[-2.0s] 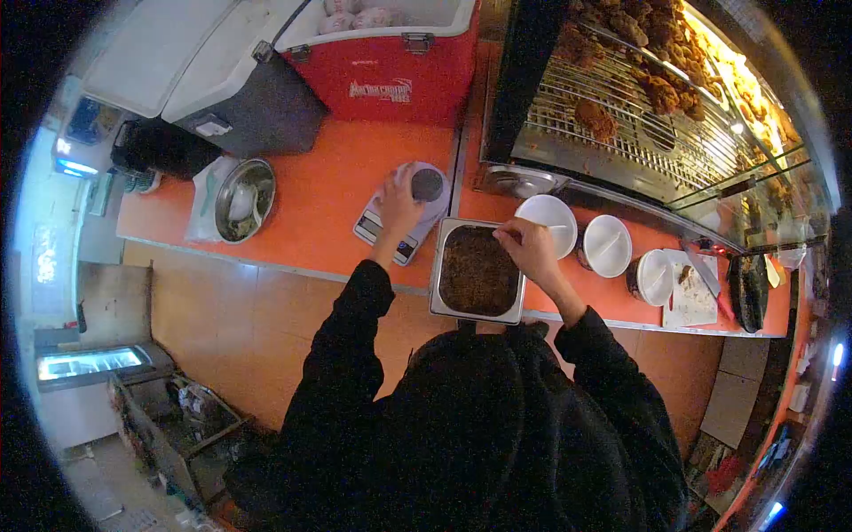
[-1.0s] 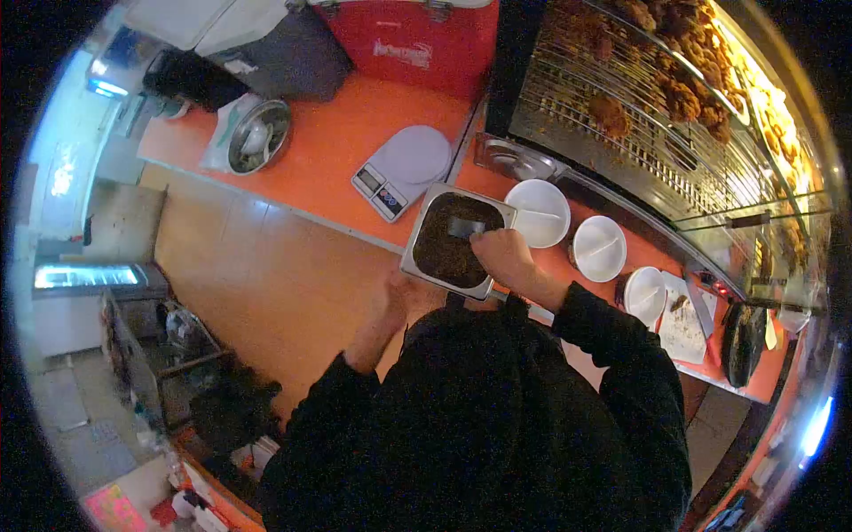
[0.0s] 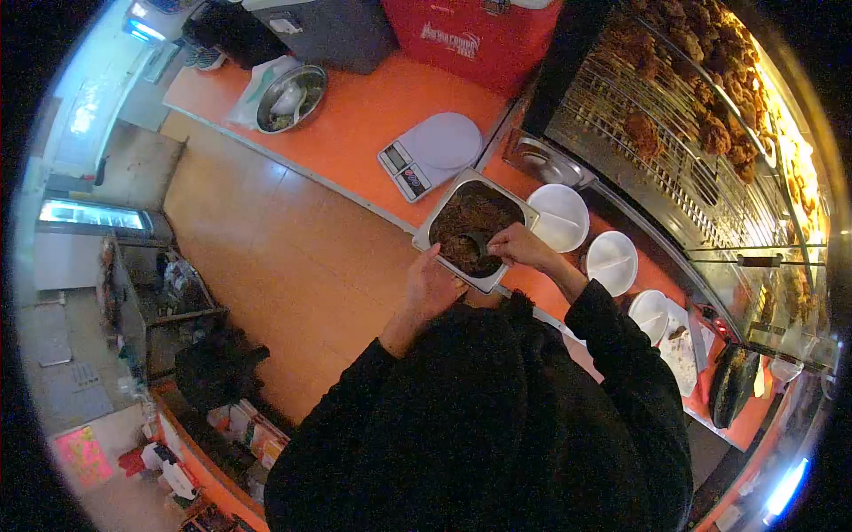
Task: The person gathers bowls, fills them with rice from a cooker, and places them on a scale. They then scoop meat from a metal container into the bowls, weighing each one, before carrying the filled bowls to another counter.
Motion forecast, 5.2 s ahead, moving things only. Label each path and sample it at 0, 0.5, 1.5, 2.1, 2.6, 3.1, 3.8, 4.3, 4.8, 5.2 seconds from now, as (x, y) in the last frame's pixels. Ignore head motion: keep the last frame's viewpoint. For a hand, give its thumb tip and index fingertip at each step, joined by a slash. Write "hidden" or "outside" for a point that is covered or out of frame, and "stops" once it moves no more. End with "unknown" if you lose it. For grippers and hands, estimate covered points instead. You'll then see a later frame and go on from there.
dark measuring scoop: (473, 246) (490, 235) hidden hidden (486, 251) (492, 247) (485, 243) (487, 243) (484, 231) (484, 228)
white divided paper bowl: (555, 218) (555, 218) (557, 218) (580, 224) (562, 175) (437, 120) (455, 132) stops
left hand: (438, 244)/(464, 239) (421, 251)/(427, 250) (537, 196)/(535, 191) (558, 203)/(553, 196) (527, 160)/(521, 152) (406, 120)/(403, 120) (401, 174)/(394, 156) (418, 191)/(388, 153) (363, 162)/(359, 154) (354, 158)/(360, 155)
right hand: (490, 250)/(494, 255) (512, 240)/(512, 243) (501, 262)/(501, 259) (503, 269)/(506, 270) (497, 261)/(499, 261) (499, 259)/(501, 262) (498, 256)/(497, 260) (498, 257)/(498, 261) (499, 247)/(497, 251) (498, 246)/(497, 250)

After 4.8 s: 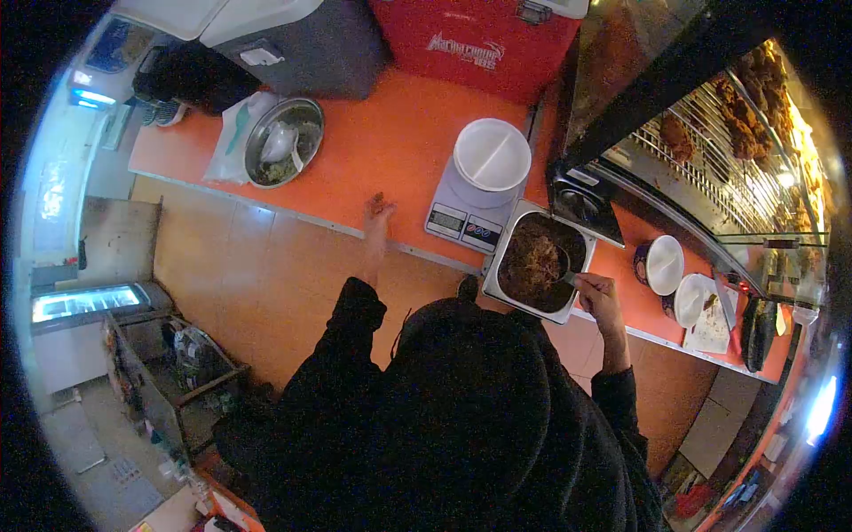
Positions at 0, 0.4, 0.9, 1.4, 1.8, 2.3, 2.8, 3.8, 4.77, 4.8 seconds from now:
dark measuring scoop: (556, 265) (556, 262) (557, 264) (563, 251) (534, 159) (518, 150) (517, 153) (546, 153) (515, 167) (524, 163)
left hand: (394, 204)/(384, 194) (383, 202)/(385, 195) (383, 203)/(385, 195) (381, 203)/(384, 195) (390, 201)/(386, 194) (464, 149)/(457, 136) (463, 148)/(458, 137) (509, 148)/(503, 114) stops
right hand: (577, 280)/(571, 282) (576, 279)/(571, 281) (578, 280)/(572, 283) (594, 266)/(586, 269) (549, 183)/(550, 178) (546, 183)/(540, 171) (539, 191)/(536, 175) (560, 179)/(561, 174) (531, 189)/(534, 185) (537, 187)/(540, 184)

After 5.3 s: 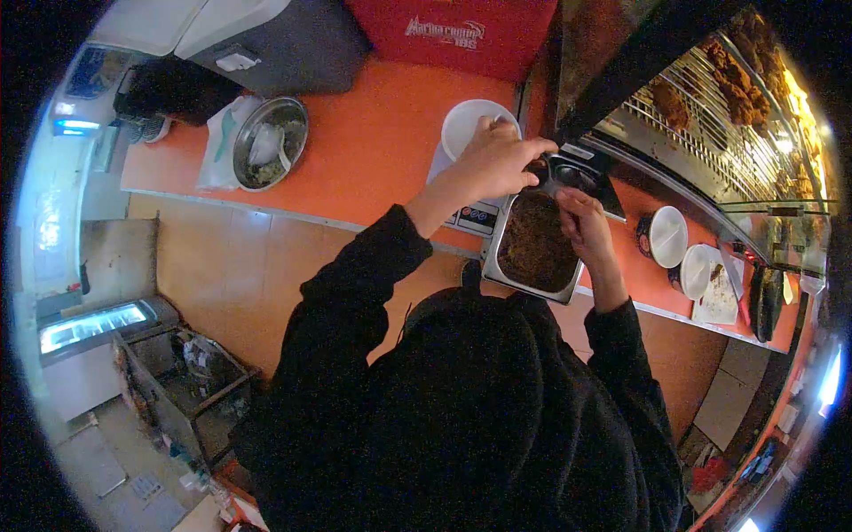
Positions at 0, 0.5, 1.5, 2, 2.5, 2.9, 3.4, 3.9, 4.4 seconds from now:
dark measuring scoop: (539, 173) (556, 238) (542, 232) (543, 184) (501, 135) (498, 132) (613, 164) (714, 288) (729, 327)
white divided paper bowl: (478, 132) (478, 132) (478, 132) (478, 132) (478, 132) (480, 135) (441, 101) (435, 94) (428, 94)
white divided paper bowl: (666, 237) (666, 237) (666, 237) (666, 237) (666, 237) (666, 237) (666, 237) (666, 237) (650, 228)
left hand: (529, 178)/(549, 142) (465, 149)/(469, 125) (390, 153)/(379, 137) (409, 160)/(399, 142) (447, 162)/(432, 148) (454, 143)/(447, 135) (420, 113)/(426, 116) (455, 99)/(444, 95) (640, 213)/(641, 207)
right hand: (563, 195)/(554, 194) (578, 272)/(574, 261) (555, 252)/(558, 256) (574, 201)/(570, 205) (530, 179)/(520, 156) (527, 176)/(519, 156) (639, 204)/(628, 199) (718, 320)/(713, 312) (729, 355)/(724, 348)

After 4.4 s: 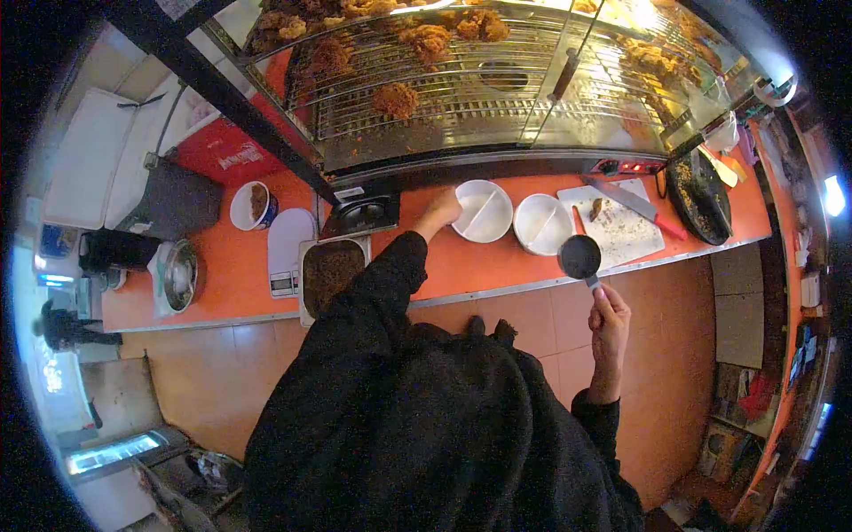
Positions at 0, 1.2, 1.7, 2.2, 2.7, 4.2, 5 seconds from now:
dark measuring scoop: (579, 258) (323, 267) (318, 296) (319, 297) (326, 281) (263, 208) (318, 295)
white divided paper bowl: (481, 211) (274, 225) stops
left hand: (458, 205)/(461, 199) (261, 246)/(256, 240) (306, 319)/(303, 287) (306, 320)/(305, 287) (299, 318)/(299, 291) (272, 299)/(273, 287) (308, 313)/(302, 285)
right hand: (599, 290)/(592, 284) (346, 286)/(338, 274) (332, 311)/(337, 309) (336, 294)/(337, 295) (345, 280)/(347, 282) (279, 223)/(279, 216) (329, 302)/(331, 296)

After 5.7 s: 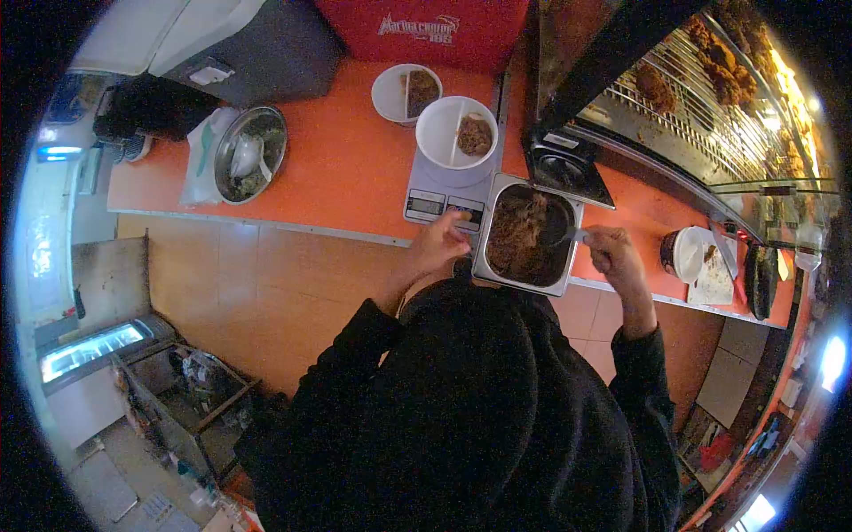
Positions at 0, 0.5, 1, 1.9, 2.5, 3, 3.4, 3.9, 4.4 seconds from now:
dark measuring scoop: (547, 223) (489, 137) (479, 132) (528, 223) (519, 230) (536, 228) (512, 152) (481, 128) (550, 198)
left hand: (468, 248)/(466, 218) (450, 235)/(447, 208) (436, 235)/(427, 211) (439, 232)/(435, 209) (448, 236)/(443, 211) (443, 235)/(442, 212) (447, 233)/(447, 211) (426, 242)/(422, 221) (441, 166)/(423, 150)
right hand: (589, 234)/(579, 234) (513, 162)/(509, 151) (505, 161)/(504, 153) (542, 241)/(545, 240) (537, 246)/(536, 241) (569, 238)/(562, 238) (550, 170)/(543, 168) (506, 161)/(500, 149) (579, 222)/(574, 219)

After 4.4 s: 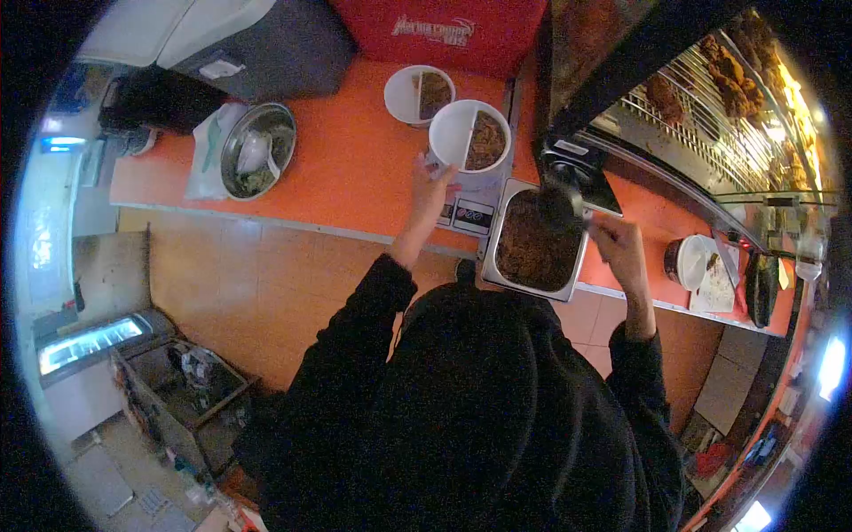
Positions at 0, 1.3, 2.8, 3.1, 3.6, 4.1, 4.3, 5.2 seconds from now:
dark measuring scoop: (560, 205) (545, 242) (518, 257) (516, 260) (530, 249) (562, 200) (533, 147) (545, 165)
white divided paper bowl: (469, 137) (360, 161) stops
white divided paper bowl: (688, 262) (668, 238) (473, 148) stops
left hand: (454, 169)/(435, 153) (328, 193)/(315, 192) (507, 287)/(500, 243) (504, 287)/(494, 244) (497, 285)/(493, 242) (465, 227)/(451, 202) (451, 177)/(433, 162) (453, 184)/(429, 156)
right hand: (590, 229)/(585, 226) (689, 243)/(688, 224) (535, 275)/(538, 263) (539, 266)/(544, 268) (560, 256)/(562, 264) (597, 213)/(598, 222) (562, 164)/(565, 163) (572, 184)/(572, 182)

